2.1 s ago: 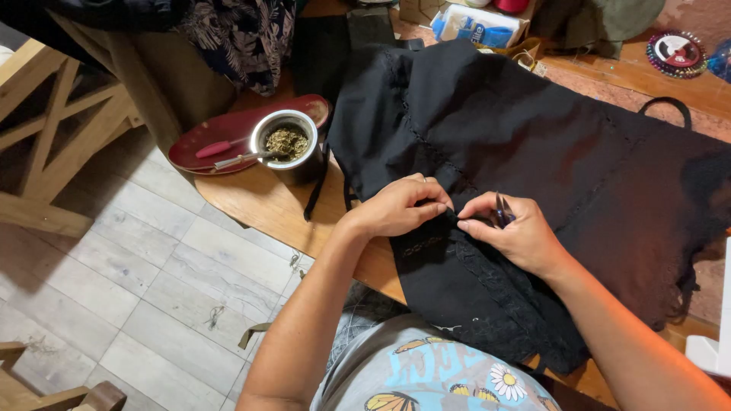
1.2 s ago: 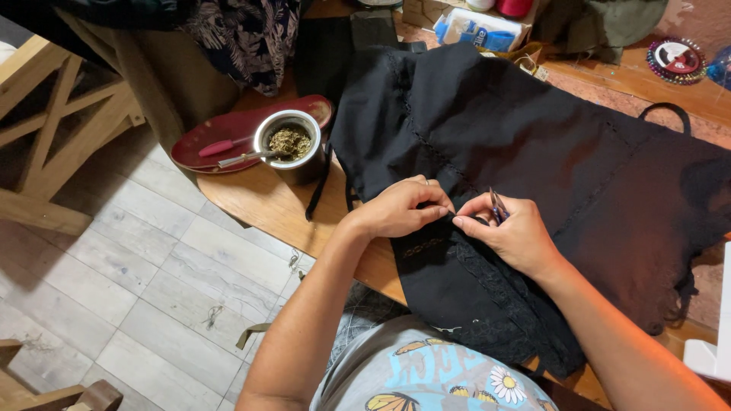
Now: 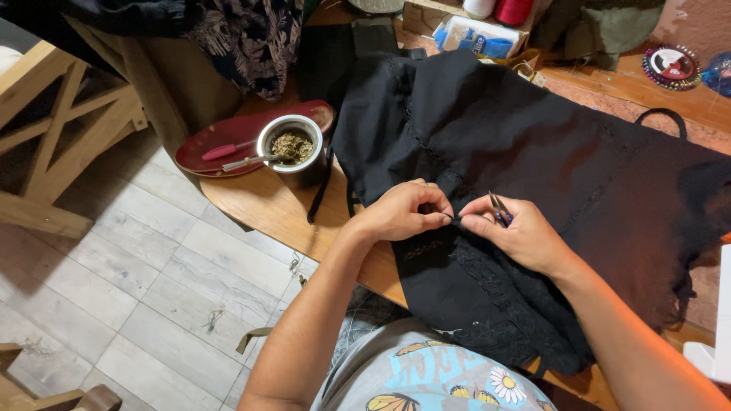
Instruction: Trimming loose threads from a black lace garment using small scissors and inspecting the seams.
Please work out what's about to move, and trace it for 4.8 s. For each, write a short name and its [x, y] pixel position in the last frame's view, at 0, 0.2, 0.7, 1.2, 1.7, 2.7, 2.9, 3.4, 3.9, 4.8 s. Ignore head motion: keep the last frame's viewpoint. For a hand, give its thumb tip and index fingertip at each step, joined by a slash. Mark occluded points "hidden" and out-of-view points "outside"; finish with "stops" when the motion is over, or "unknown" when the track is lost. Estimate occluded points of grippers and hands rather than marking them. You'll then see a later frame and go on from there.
black lace garment: [531, 172] [532, 176] [496, 163] [486, 156] [485, 157] [487, 156] [487, 155] [543, 194] [533, 179] [530, 185]
small blue-handled thread scissors: [500, 211] [500, 216] [497, 215] [498, 214] [495, 214] [495, 212] [497, 212] [485, 262] [480, 292] [483, 283]
left hand: [450, 223]/[446, 218] [449, 226]/[446, 219] [447, 224]/[451, 220] [448, 225]/[452, 222] [448, 225]/[451, 222] [448, 226]/[451, 223] [448, 225]/[451, 222] [455, 245]/[456, 240] [444, 243]/[441, 240] [434, 235]/[426, 241]
right hand: [464, 221]/[462, 213] [461, 234]/[459, 219] [466, 226]/[463, 227] [465, 224]/[463, 218] [459, 227]/[461, 221] [466, 227]/[462, 217] [465, 227]/[463, 218] [466, 260]/[465, 252] [484, 303]/[459, 261] [481, 274]/[462, 256]

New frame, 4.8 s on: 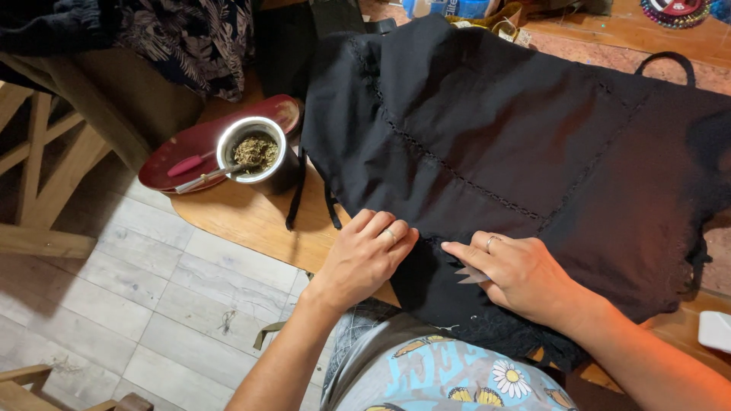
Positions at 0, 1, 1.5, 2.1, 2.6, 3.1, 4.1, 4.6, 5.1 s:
small blue-handled thread scissors: [476, 276] [475, 275] [474, 275] [483, 282] [492, 289] [497, 296] [486, 279] stops
left hand: [415, 235]/[408, 241] [379, 253]/[380, 249] [404, 269]/[407, 262] [444, 282]/[432, 245] [441, 280]/[431, 246] [439, 280]/[432, 246] stops
right hand: [473, 266]/[452, 249] [477, 269]/[448, 244] [489, 275]/[448, 241] [493, 283]/[453, 262] [475, 273]/[463, 276] [474, 278]/[471, 285] [464, 264]/[455, 259] stops

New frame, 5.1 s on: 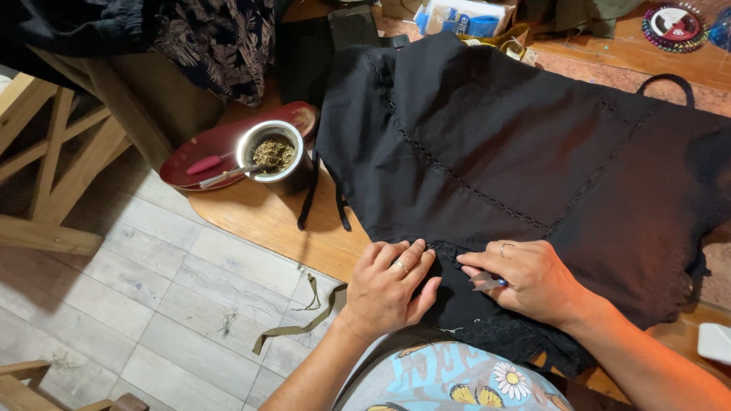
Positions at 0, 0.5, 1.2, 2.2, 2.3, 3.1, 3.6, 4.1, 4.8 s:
small blue-handled thread scissors: [490, 282] [493, 288] [501, 297] [501, 297] [501, 297] [500, 297] [492, 276] [494, 279] [537, 227]
left hand: [439, 280]/[434, 252] [442, 282]/[442, 254] [443, 284]/[441, 255] [442, 282]/[440, 255] [442, 282]/[440, 255] [442, 282]/[440, 255] [436, 286]/[430, 264] [395, 268]/[387, 254] [394, 240]/[389, 207]
right hand: [467, 267]/[459, 264] [468, 272]/[462, 271] [469, 279]/[471, 282] [468, 278]/[471, 282] [468, 278]/[470, 283] [468, 278]/[470, 283] [463, 270]/[462, 257] [466, 267]/[464, 262] [498, 224]/[499, 220]

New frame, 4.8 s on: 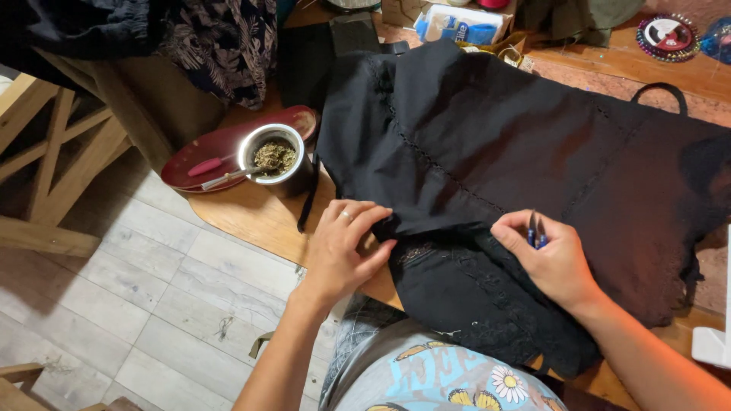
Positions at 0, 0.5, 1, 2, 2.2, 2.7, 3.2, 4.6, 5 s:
small blue-handled thread scissors: [535, 232] [551, 213] [560, 204] [565, 194] [566, 193] [566, 193] [566, 193] [543, 214] [509, 245]
left hand: [394, 243]/[389, 210] [381, 236]/[389, 201] [404, 211]/[413, 184] [425, 167]/[424, 168] [423, 163]/[422, 171] [421, 159]/[421, 169] [421, 158]/[421, 168] [421, 158]/[426, 163] [425, 159]/[426, 158]
right hand: [496, 228]/[497, 225] [510, 214]/[513, 207] [521, 207]/[515, 206] [534, 199]/[526, 193] [534, 198]/[525, 195] [533, 198]/[525, 196] [533, 198]/[527, 196] [501, 226]/[513, 202] [471, 251]/[479, 231]

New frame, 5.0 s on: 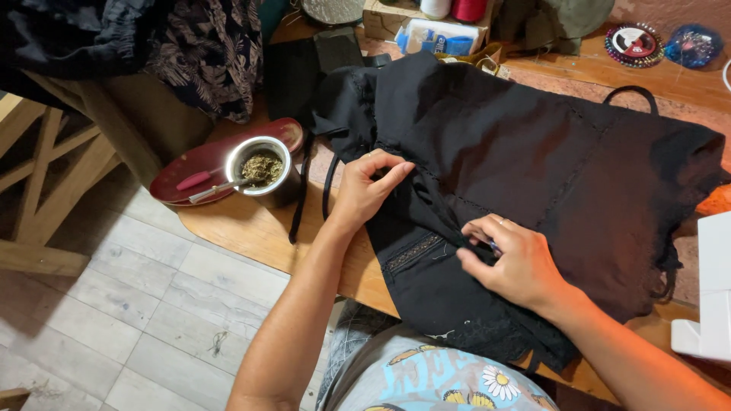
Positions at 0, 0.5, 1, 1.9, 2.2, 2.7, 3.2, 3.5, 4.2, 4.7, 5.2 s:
small blue-handled thread scissors: [493, 245] [506, 228] [508, 226] [512, 223] [512, 223] [510, 223] [511, 223] [510, 223] [509, 223] [509, 224] [522, 261]
left hand: [410, 166]/[410, 165] [439, 266]/[431, 257] [426, 272]/[418, 272] [379, 351]/[376, 334] [430, 358]/[441, 349] [431, 349]/[406, 353] [425, 351]/[415, 354] [424, 351]/[409, 354] [447, 346]/[403, 360] [434, 341]/[415, 355] [431, 292]/[433, 309]
right hand: [458, 253]/[465, 234] [480, 233]/[478, 229] [479, 233]/[479, 227] [480, 227]/[485, 231] [479, 229]/[482, 230] [477, 228]/[481, 228] [477, 228]/[481, 228] [477, 228]/[482, 229] [476, 229]/[481, 229] [477, 230]/[481, 231] [473, 280]/[476, 266]

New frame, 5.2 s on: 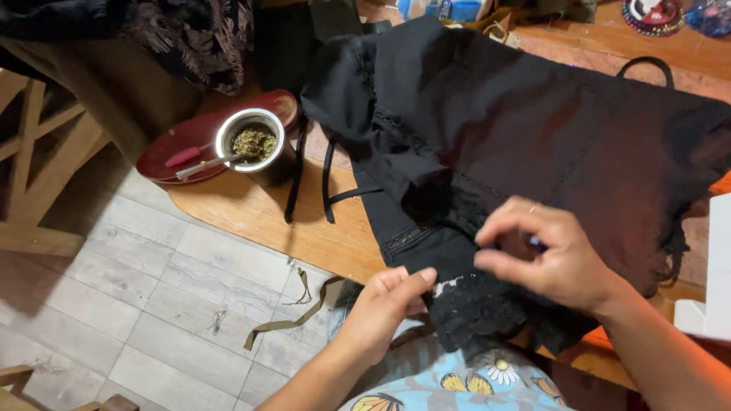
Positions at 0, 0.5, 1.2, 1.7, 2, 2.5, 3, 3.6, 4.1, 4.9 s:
small blue-handled thread scissors: [530, 242] [505, 255] [501, 237] [469, 245] [469, 249] [471, 252] [470, 253] [468, 258] [469, 264] [467, 268]
left hand: [433, 274]/[435, 292] [451, 283]/[452, 258] [436, 254]/[440, 266] [436, 251]/[447, 253] [436, 252]/[448, 253] [447, 250]/[433, 258] [448, 248]/[416, 265] [446, 249]/[416, 263] [447, 250]/[420, 265] [449, 253]/[420, 267]
right hand: [477, 262]/[481, 247] [460, 280]/[461, 257] [488, 244]/[478, 235] [481, 246]/[466, 238] [486, 251]/[462, 241] [489, 249]/[461, 249] [481, 251]/[462, 253] [476, 256]/[460, 261] [480, 265]/[466, 257] [478, 266]/[483, 265]

